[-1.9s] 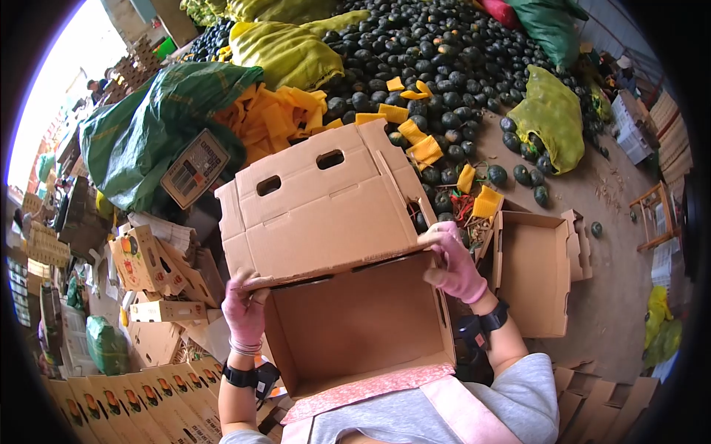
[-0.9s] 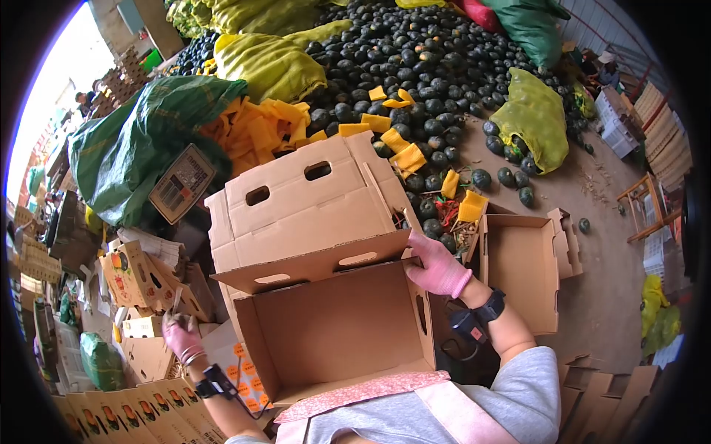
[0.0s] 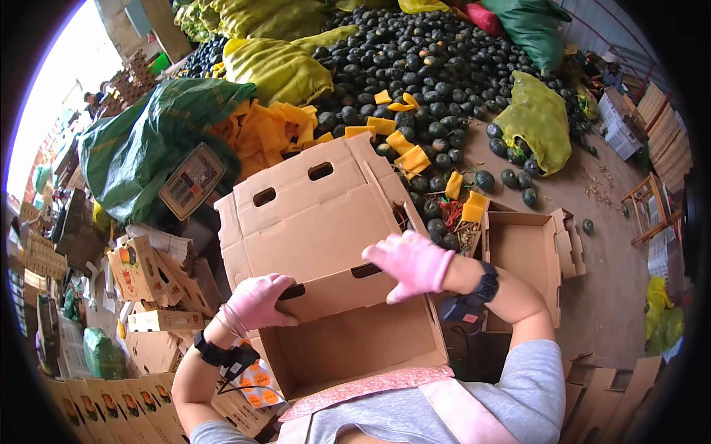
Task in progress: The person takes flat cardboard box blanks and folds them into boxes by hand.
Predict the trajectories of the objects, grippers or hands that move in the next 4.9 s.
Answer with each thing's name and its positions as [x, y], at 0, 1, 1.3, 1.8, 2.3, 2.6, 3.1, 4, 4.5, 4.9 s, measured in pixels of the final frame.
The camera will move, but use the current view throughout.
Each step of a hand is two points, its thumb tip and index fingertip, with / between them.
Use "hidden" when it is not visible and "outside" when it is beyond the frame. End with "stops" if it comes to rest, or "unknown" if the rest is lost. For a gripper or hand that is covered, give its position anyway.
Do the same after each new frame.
brown cardboard box: [350, 333] [542, 252] [413, 180] stops
brown cardboard box: [314, 231] [314, 255] [308, 255] [324, 261] [320, 273] [322, 286] [326, 298] [332, 310] [340, 317] [348, 318]
left hand: [295, 318]/[290, 284] [322, 363]/[319, 323] [314, 358]/[290, 318] [254, 342]/[240, 319] [298, 366]/[294, 325] [252, 321]/[242, 330] [288, 384]/[286, 372] [332, 390]/[347, 375] [263, 286]/[251, 260] [263, 297]/[267, 286]
right hand: [392, 293]/[379, 257] [570, 254]/[589, 235] [386, 239]/[408, 202] [426, 277]/[450, 243] [419, 326]/[390, 296] [418, 264]/[431, 262] [437, 337]/[435, 327] [404, 365]/[401, 358] [391, 277]/[394, 272] [417, 248]/[406, 236]

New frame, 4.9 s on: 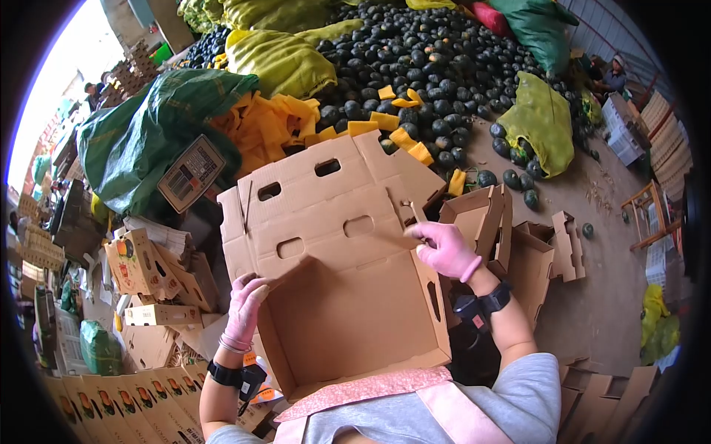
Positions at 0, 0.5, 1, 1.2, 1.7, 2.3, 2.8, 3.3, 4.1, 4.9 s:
brown cardboard box: [350, 320] [354, 323] [360, 323] [381, 296] [517, 253] [519, 246] stops
brown cardboard box: [311, 189] [311, 189] [311, 189] [311, 189] [311, 189] [325, 259] [328, 263] [325, 257] [326, 268] [345, 319]
left hand: [262, 294]/[267, 282] [271, 320]/[268, 295] [304, 287]/[298, 275] [295, 297]/[278, 266] [274, 328]/[242, 309] [223, 325]/[226, 306] [303, 354]/[294, 323] [281, 345]/[269, 344] [315, 349]/[307, 323] [273, 283]/[283, 274]
right hand: [420, 248]/[409, 236] [431, 266]/[424, 254] [383, 259]/[380, 254] [441, 252]/[442, 242] [523, 242]/[539, 225] [421, 270]/[446, 236] [424, 323]/[400, 290] [438, 297]/[441, 289] [398, 340]/[388, 297] [421, 255]/[408, 250]

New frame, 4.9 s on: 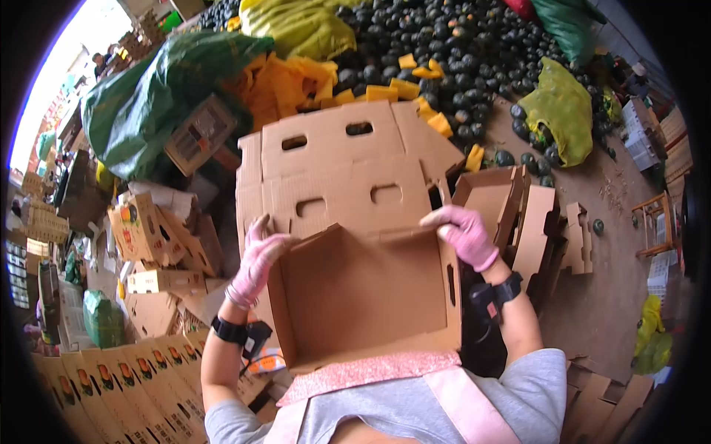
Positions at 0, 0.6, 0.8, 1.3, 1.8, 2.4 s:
brown cardboard box: [361, 291] [352, 292] [345, 290] [348, 284] [340, 295] [350, 292]
left hand: [282, 248]/[293, 239] [290, 236]/[268, 213] [280, 233]/[269, 221] [247, 230]/[244, 220] [272, 245]/[269, 234] [272, 297]/[284, 275]
right hand: [441, 227]/[428, 221] [424, 218]/[429, 185] [428, 218]/[426, 193] [429, 214]/[431, 185] [447, 218]/[451, 192] [483, 251]/[452, 236]

